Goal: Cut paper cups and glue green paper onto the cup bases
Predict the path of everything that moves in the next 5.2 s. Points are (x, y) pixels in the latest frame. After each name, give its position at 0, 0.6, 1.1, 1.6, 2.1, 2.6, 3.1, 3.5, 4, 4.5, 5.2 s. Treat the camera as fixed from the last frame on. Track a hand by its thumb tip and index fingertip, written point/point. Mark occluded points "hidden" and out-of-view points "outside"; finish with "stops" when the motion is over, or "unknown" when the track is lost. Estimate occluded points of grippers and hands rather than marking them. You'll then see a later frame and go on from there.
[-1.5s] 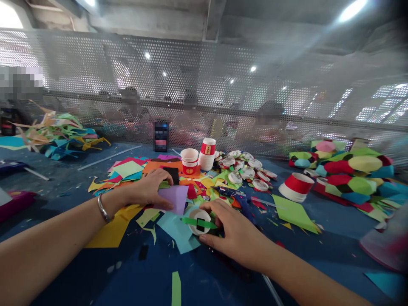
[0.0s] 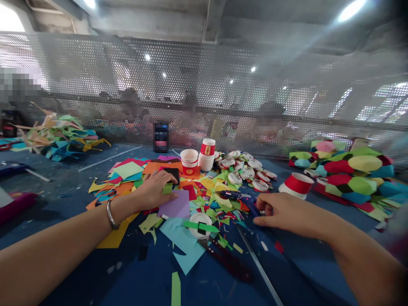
white paper cup base with green strip: (201, 226) (201, 226) (201, 226) (201, 226) (201, 226) (200, 226) (198, 226) (205, 216) (209, 220) (201, 220) (188, 229)
light green paper sheet: (292, 213) (292, 213) (283, 207) (253, 199) (197, 184) (185, 171) (176, 168) (175, 174) (197, 223) stops
left hand: (177, 195)/(177, 185) (175, 191)/(176, 182) (173, 186)/(172, 180) (183, 190)/(185, 185) (190, 196)/(191, 194) (176, 180)/(178, 178) (173, 175)/(172, 165) (173, 177)/(170, 168) (182, 200)/(186, 185) (199, 213)/(201, 206) (191, 221)/(190, 220)
right hand: (257, 218)/(263, 213) (261, 204)/(262, 203) (286, 217)/(289, 218) unknown

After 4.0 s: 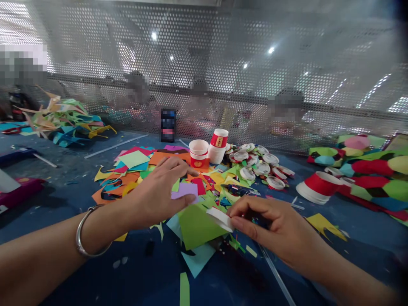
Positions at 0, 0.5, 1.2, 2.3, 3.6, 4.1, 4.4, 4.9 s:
white paper cup base with green strip: (221, 219) (212, 219) (196, 226) stops
dark red-handled scissors: (242, 265) (242, 265) (242, 265) (236, 254) (248, 223) (245, 242) stops
blue hot glue gun: (254, 200) (254, 200) (254, 200) (254, 200) (254, 200) (254, 200) (253, 198) (256, 185)
left hand: (193, 197)/(198, 181) (214, 215)/(216, 207) (202, 220)/(200, 218) (194, 248)/(212, 213) (192, 244)/(206, 219) stops
right hand: (233, 220)/(233, 226) (223, 211)/(223, 219) (223, 221)/(219, 223) (230, 262)/(235, 256) (243, 226)/(246, 224) (255, 213)/(265, 215) (260, 211)/(264, 206) (262, 193)/(268, 188)

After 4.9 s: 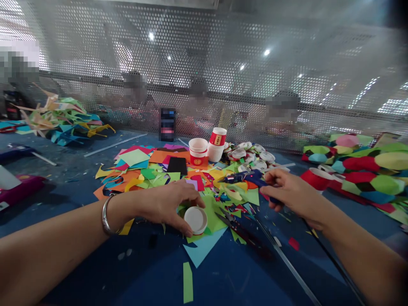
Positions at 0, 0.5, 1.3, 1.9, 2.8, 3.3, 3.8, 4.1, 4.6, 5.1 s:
blue hot glue gun: (254, 180) (254, 168) (247, 190) (252, 186) (242, 203) (242, 205) (246, 210) (249, 218) (258, 224) (262, 239)
left hand: (192, 236)/(205, 212) (212, 190)/(212, 173) (216, 189)/(230, 173) (201, 199)/(192, 197) (198, 233)/(192, 211) (198, 234)/(192, 212) (198, 233)/(192, 212) (198, 233)/(191, 213) (200, 236)/(188, 213) (201, 227)/(192, 212)
right hand: (259, 187)/(265, 182) (258, 180)/(267, 176) (233, 205)/(229, 200) (240, 196)/(252, 211) (238, 215)/(257, 228) (239, 217)/(253, 230) (242, 222)/(241, 230) (248, 229)/(243, 235) (252, 235)/(242, 229) (255, 254)/(239, 229)

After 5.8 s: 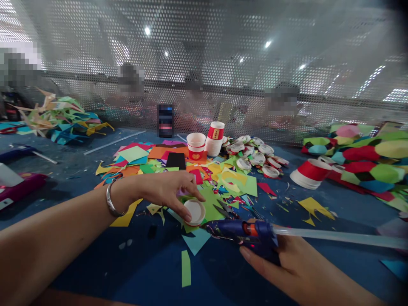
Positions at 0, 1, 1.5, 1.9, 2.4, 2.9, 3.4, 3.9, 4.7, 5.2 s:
white paper cup base with green strip: (194, 212) (193, 212) (193, 211) (192, 211) (192, 211) (192, 213) (190, 204) (190, 204) stops
blue hot glue gun: (250, 235) (236, 241) (224, 241) (229, 243) (245, 240) (266, 213) (264, 191) (263, 193) (255, 202) (263, 199)
left hand: (192, 223)/(207, 203) (191, 220)/(205, 205) (191, 222)/(204, 203) (192, 222)/(204, 203) (191, 222)/(204, 202) (191, 222)/(206, 203) (186, 202)/(193, 195) (200, 223)/(200, 189) (199, 226)/(196, 199) (201, 223)/(200, 199)
right hand: (244, 246)/(231, 236) (237, 245)/(233, 256) (227, 248)/(223, 254) (231, 251)/(227, 259) (244, 251)/(233, 252) (259, 225)/(271, 246) (253, 201)/(276, 231) (252, 199)/(274, 230) (243, 213)/(241, 229) (247, 208)/(242, 216)

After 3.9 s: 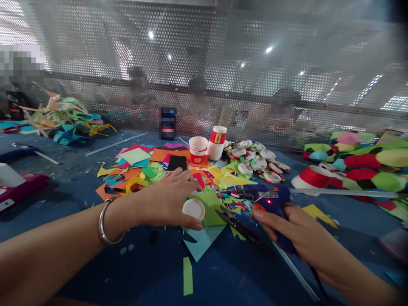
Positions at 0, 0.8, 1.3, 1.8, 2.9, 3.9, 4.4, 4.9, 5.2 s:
light green paper sheet: (210, 211) (212, 211) (213, 212) (208, 224) (209, 228) (196, 234) stops
blue hot glue gun: (266, 200) (258, 209) (266, 206) (263, 207) (257, 216) (268, 219) (246, 234) stops
left hand: (202, 229)/(202, 194) (201, 233)/(198, 205) (203, 229)/(202, 205) (185, 222)/(204, 212) (194, 220)/(201, 200) (184, 218)/(211, 197) (189, 222)/(212, 201) (188, 220)/(210, 201) (190, 219)/(208, 201)
right hand: (256, 206)/(277, 238) (246, 220)/(244, 236) (250, 215)/(245, 223) (251, 218)/(246, 226) (246, 232)/(247, 241) (252, 233)/(251, 245) (242, 245)/(231, 235) (241, 245)/(236, 245) (242, 245)/(239, 246)

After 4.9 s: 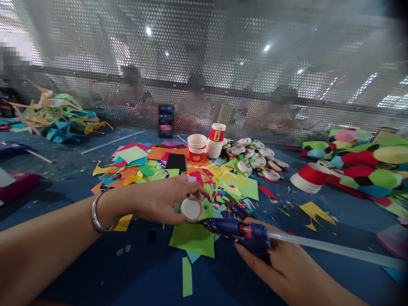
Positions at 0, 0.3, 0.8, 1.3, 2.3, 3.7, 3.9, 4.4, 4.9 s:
white paper cup base with green strip: (192, 208) (192, 209) (192, 209) (191, 209) (192, 211) (199, 227) (214, 217) (186, 193) (186, 197)
light green paper sheet: (193, 234) (193, 234) (194, 234) (193, 234) (189, 237) (190, 254) (205, 232) (173, 205) (177, 213)
blue hot glue gun: (243, 233) (244, 233) (245, 230) (248, 225) (261, 215) (271, 211) (274, 210) (272, 208) (263, 214)
left hand: (187, 219)/(209, 199) (188, 218)/(208, 200) (185, 215)/(209, 200) (186, 215)/(208, 200) (185, 221)/(207, 197) (197, 213)/(207, 194) (200, 208)/(196, 212) (188, 178)/(179, 185) (195, 206)/(196, 193)
right hand: (241, 244)/(236, 244) (243, 244)/(239, 245) (244, 243)/(237, 238) (247, 239)/(242, 242) (251, 229)/(257, 246) (258, 222)/(258, 234) (259, 222)/(262, 237) (260, 221)/(270, 243) (253, 227)/(250, 236)

